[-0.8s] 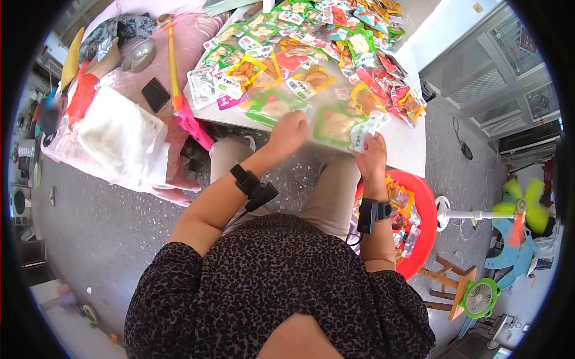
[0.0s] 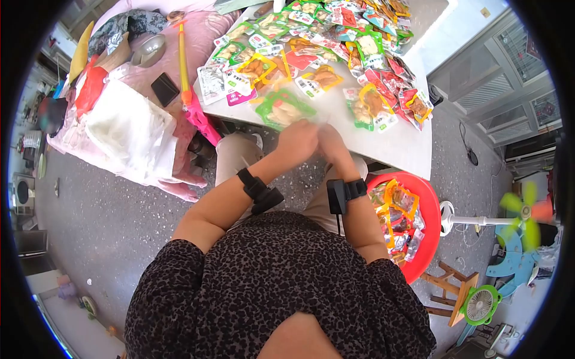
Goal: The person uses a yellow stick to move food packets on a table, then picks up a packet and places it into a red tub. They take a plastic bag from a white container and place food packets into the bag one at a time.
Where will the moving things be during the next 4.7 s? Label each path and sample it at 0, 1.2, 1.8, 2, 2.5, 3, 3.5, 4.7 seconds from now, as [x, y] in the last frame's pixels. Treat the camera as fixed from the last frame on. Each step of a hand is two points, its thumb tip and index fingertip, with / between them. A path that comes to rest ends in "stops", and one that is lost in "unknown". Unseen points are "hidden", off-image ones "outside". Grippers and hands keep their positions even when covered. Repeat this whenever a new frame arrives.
clear plastic zip bag: [287, 111] [300, 110] [309, 139] [319, 161] [367, 196] [411, 216] [384, 199] [384, 199]
green food packet: [285, 110] [291, 104] [299, 154] [308, 170] [361, 201] [403, 218] hidden hidden
left hand: [314, 135]/[312, 133] [298, 142]/[299, 123] [296, 115]/[307, 119] [305, 139]/[313, 144] [319, 166]/[324, 168] [277, 163]/[279, 165] [272, 160]/[275, 161] [138, 133]/[135, 134]
right hand: [313, 132]/[310, 134] [329, 97]/[329, 90] [365, 119]/[358, 114] [343, 160]/[349, 135] [379, 197]/[380, 193] [417, 217]/[417, 219] [401, 210]/[401, 210] [334, 171]/[337, 164]

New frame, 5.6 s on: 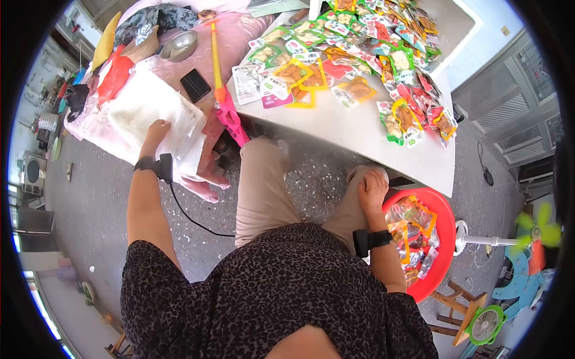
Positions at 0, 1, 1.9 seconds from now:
left hand: [167, 123]/[164, 124] [309, 155]/[307, 159] [309, 164]/[310, 151]
right hand: [364, 182]/[366, 175] [318, 153]/[315, 153] [323, 159]/[319, 160]

